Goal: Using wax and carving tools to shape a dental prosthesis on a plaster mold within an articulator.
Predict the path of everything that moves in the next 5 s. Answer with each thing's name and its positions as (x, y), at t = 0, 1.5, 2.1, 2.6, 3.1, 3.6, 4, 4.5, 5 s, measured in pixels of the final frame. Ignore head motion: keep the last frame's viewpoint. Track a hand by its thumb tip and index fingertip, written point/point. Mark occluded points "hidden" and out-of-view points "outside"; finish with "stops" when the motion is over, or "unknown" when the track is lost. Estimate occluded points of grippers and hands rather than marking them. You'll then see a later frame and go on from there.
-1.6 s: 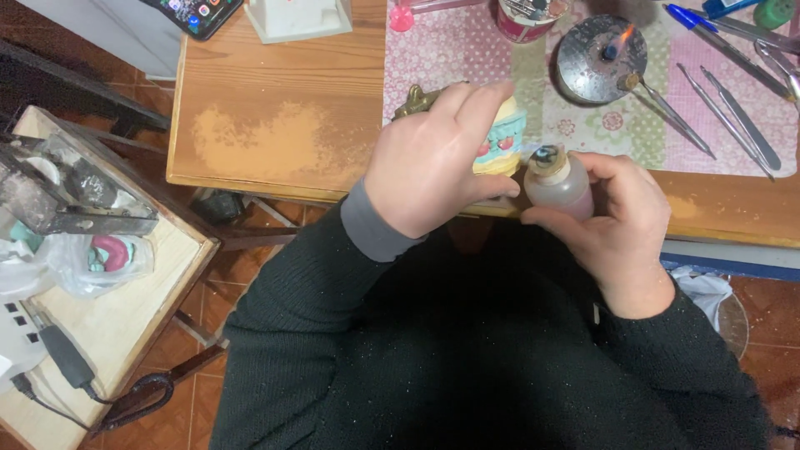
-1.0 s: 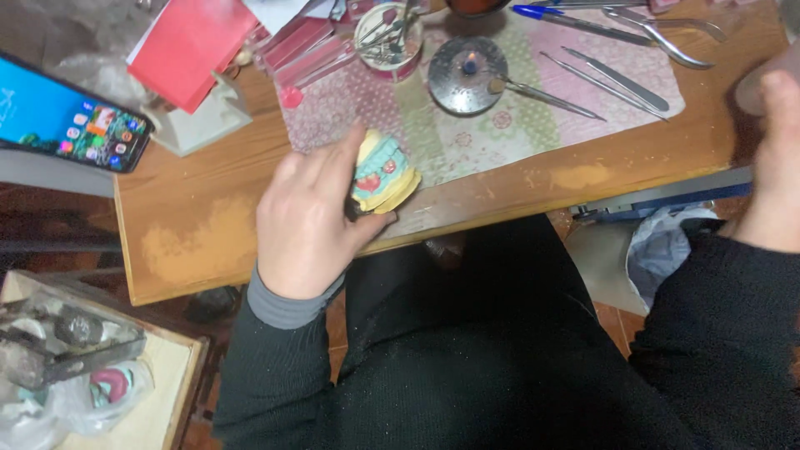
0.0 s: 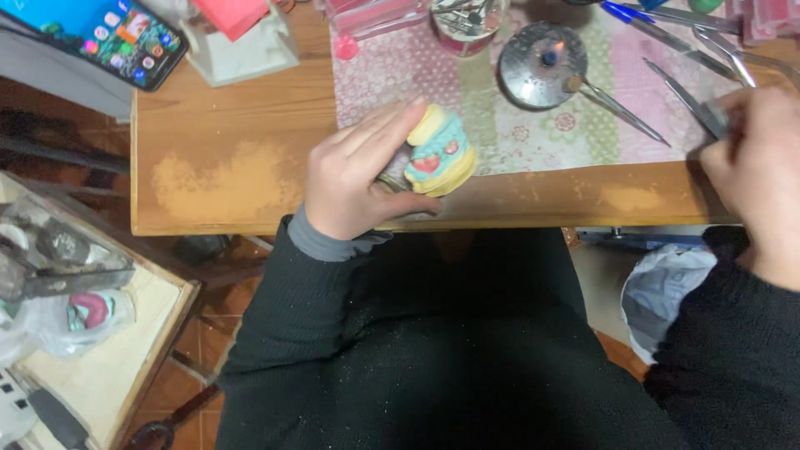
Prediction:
double-ended metal wax carver: (702, 117) (581, 186) (587, 181) (579, 192) (572, 194) (585, 193) (582, 190) (577, 198) (544, 227)
left hand: (438, 204)/(418, 98) (431, 203)/(408, 104) stops
right hand: (717, 153)/(721, 132) (499, 165)/(530, 163) (496, 162)/(526, 160) (493, 164)/(519, 164) (495, 169)/(521, 179) (493, 167)/(516, 169) (491, 167)/(520, 169) (487, 171)/(511, 178) (463, 179)/(483, 191)

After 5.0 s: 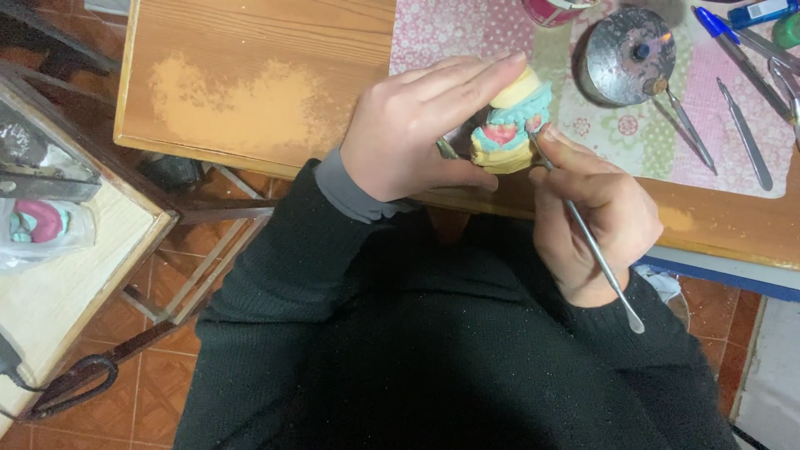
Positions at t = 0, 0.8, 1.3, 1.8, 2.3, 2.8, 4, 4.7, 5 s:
brass articulator with yellow and teal dental casts: (506, 122) (504, 124) (511, 120) (506, 120) (503, 109) (501, 100) (504, 101) (500, 99) (507, 100)
plastic alcohol torch bottle: hidden hidden outside outside outside outside (573, 156) (541, 175) (740, 148)
double-ended metal wax carver: (585, 230) (643, 200) (680, 170) (714, 144) (745, 119) stops
left hand: (486, 183)/(520, 60) (485, 183)/(514, 57) (483, 181)/(522, 52) (480, 179)/(516, 55) (488, 168)/(504, 57) (493, 156)/(495, 54) (486, 159)/(502, 68) (480, 163)/(503, 69) (485, 167)/(504, 71)
right hand: (537, 163)/(561, 180) (606, 153)/(636, 166) unknown

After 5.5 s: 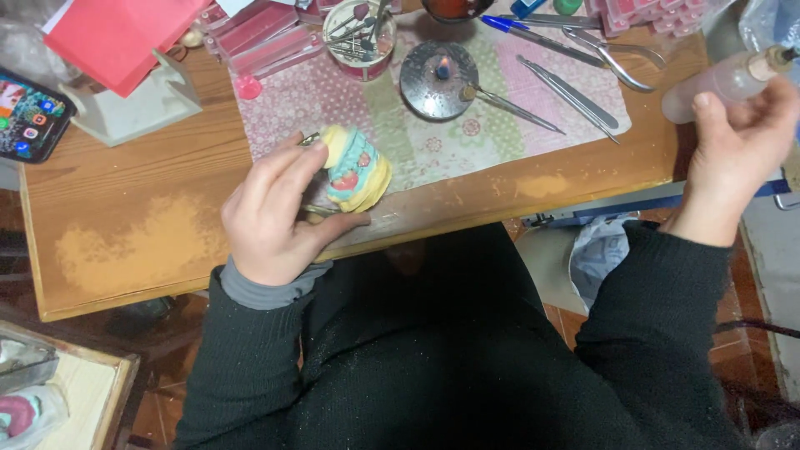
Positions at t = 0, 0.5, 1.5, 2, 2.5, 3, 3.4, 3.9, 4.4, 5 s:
brass articulator with yellow and teal dental casts: (349, 170) (344, 170) (322, 169) (317, 174) (312, 176) (311, 174) (312, 174) (306, 178) stops
plastic alcohol torch bottle: (721, 85) (662, 103) stops
double-ended metal wax carver: (569, 101) (564, 95) (441, 206) (433, 212) (429, 215) (425, 220) (417, 234) (422, 230) (411, 242) (428, 228)
left hand: (367, 220)/(320, 149) (360, 220)/(310, 144) (350, 215)/(287, 147) (349, 219)/(284, 152) (345, 221)/(278, 152) (344, 224)/(278, 154) (341, 223)/(280, 156) (341, 224)/(274, 159) (338, 224)/(276, 158) (341, 231)/(272, 163)
right hand: (703, 103)/(752, 78) (599, 128)/(608, 120) (378, 178)/(407, 178) (366, 185)/(396, 185) (358, 190)/(390, 191) (349, 193)/(380, 196) (340, 199)/(369, 207) (339, 204)/(372, 206) (324, 207)/(356, 215) (351, 199)/(380, 200)

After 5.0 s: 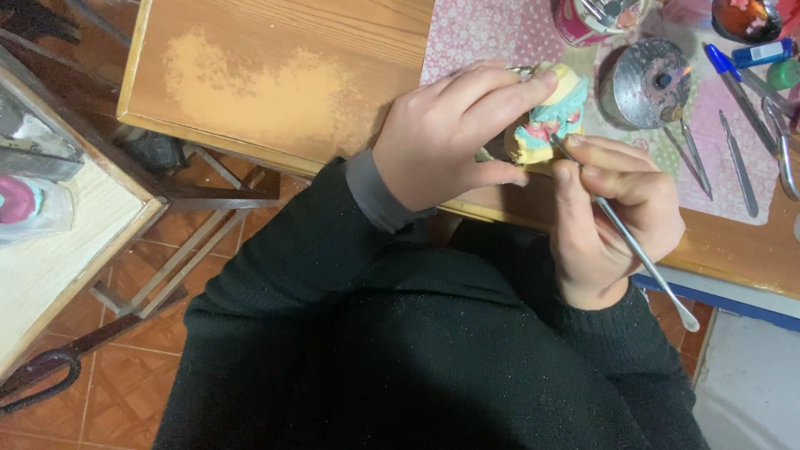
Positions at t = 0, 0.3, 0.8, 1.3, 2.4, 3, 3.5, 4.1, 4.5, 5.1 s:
brass articulator with yellow and teal dental casts: (545, 115) (544, 115) (549, 117) (559, 115) (559, 114) (552, 112) (547, 106) (549, 103) (558, 112) (255, 31)
plastic alcohol torch bottle: hidden hidden hidden outside outside (605, 202) (590, 190) (639, 204) outside hidden
double-ended metal wax carver: (621, 230) (604, 229) (760, 183) hidden (723, 163) stops
left hand: (518, 186)/(557, 77) (516, 186)/(554, 76) (520, 184)/(550, 76) (531, 175)/(559, 68) (529, 164)/(571, 66) (505, 158)/(557, 82) (503, 158)/(557, 82) (502, 161)/(558, 82) (511, 161)/(558, 75) (347, 133)/outside
right hand: (565, 160)/(600, 178) (549, 154)/(583, 175) (720, 143)/(745, 154) outside outside (540, 220)/(596, 173) (532, 208)/(584, 173) (577, 215)/(639, 179) outside (532, 241)/(571, 191)

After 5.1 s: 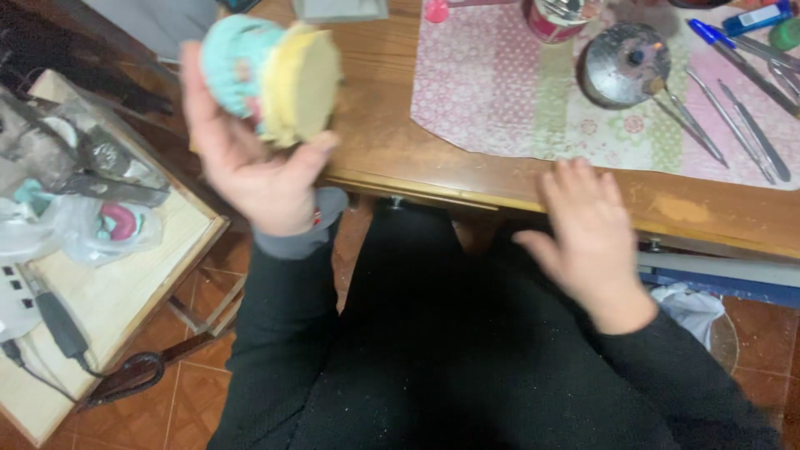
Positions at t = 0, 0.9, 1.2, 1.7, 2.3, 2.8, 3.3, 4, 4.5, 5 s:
brass articulator with yellow and teal dental casts: (269, 82) (257, 170) (387, 171) (553, 230) (520, 188) (536, 164) (520, 105) (526, 139) (524, 140) (530, 149)
plastic alcohol torch bottle: hidden outside outside outside outside outside outside (607, 184) (604, 187) (599, 182)
left hand: (338, 142)/(200, 69) (325, 226)/(176, 156) (423, 224)/(348, 134) (523, 264)/(570, 225) (492, 172)/(500, 130) (535, 159)/(580, 110) (528, 115)/(531, 53) (527, 156)/(531, 67) (521, 157)/(526, 67) (530, 161)/(531, 69)
right hand: (533, 228)/(558, 176) (545, 209)/(628, 153) (796, 314)/(797, 324) (537, 276)/(564, 172) (519, 265)/(545, 159) (564, 246)/(648, 127) outside (541, 217)/(585, 158) (542, 219)/(579, 161) (545, 214)/(585, 156)

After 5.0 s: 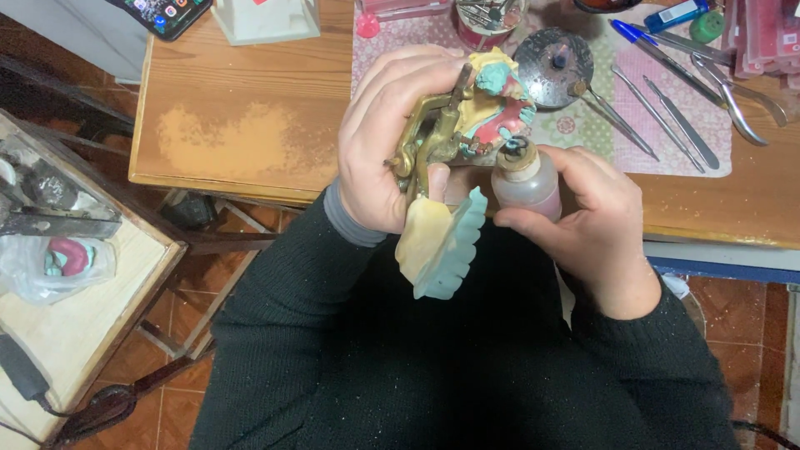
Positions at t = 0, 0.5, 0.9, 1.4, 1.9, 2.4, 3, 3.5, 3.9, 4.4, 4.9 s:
brass articulator with yellow and teal dental casts: (455, 150) (453, 155) (458, 148) (480, 96) (459, 91) (455, 108) (453, 109) (451, 107) (450, 109) (452, 111) (477, 91)
plastic alcohol torch bottle: (525, 180) (541, 177) (543, 180) (532, 186) (530, 184) (513, 181) (516, 179) (517, 188) (510, 189) (500, 197) (515, 199)
left hand: (455, 163)/(447, 68) (466, 171)/(458, 68) (467, 159)/(452, 63) (470, 115)/(479, 47) (453, 76)/(488, 47) (485, 71)/(482, 81) (487, 63)/(479, 87) (482, 51)/(468, 85) (486, 46)/(480, 62) (500, 57)/(487, 82) (472, 90)/(486, 64)
right hand: (497, 211)/(530, 151) (511, 204)/(550, 154) (513, 209)/(549, 156) (507, 214)/(535, 156) (509, 217)/(533, 157) (495, 210)/(519, 155) (500, 206)/(532, 153) (504, 214)/(525, 163) (496, 216)/(525, 161) (493, 225)/(515, 171) (504, 225)/(528, 170)

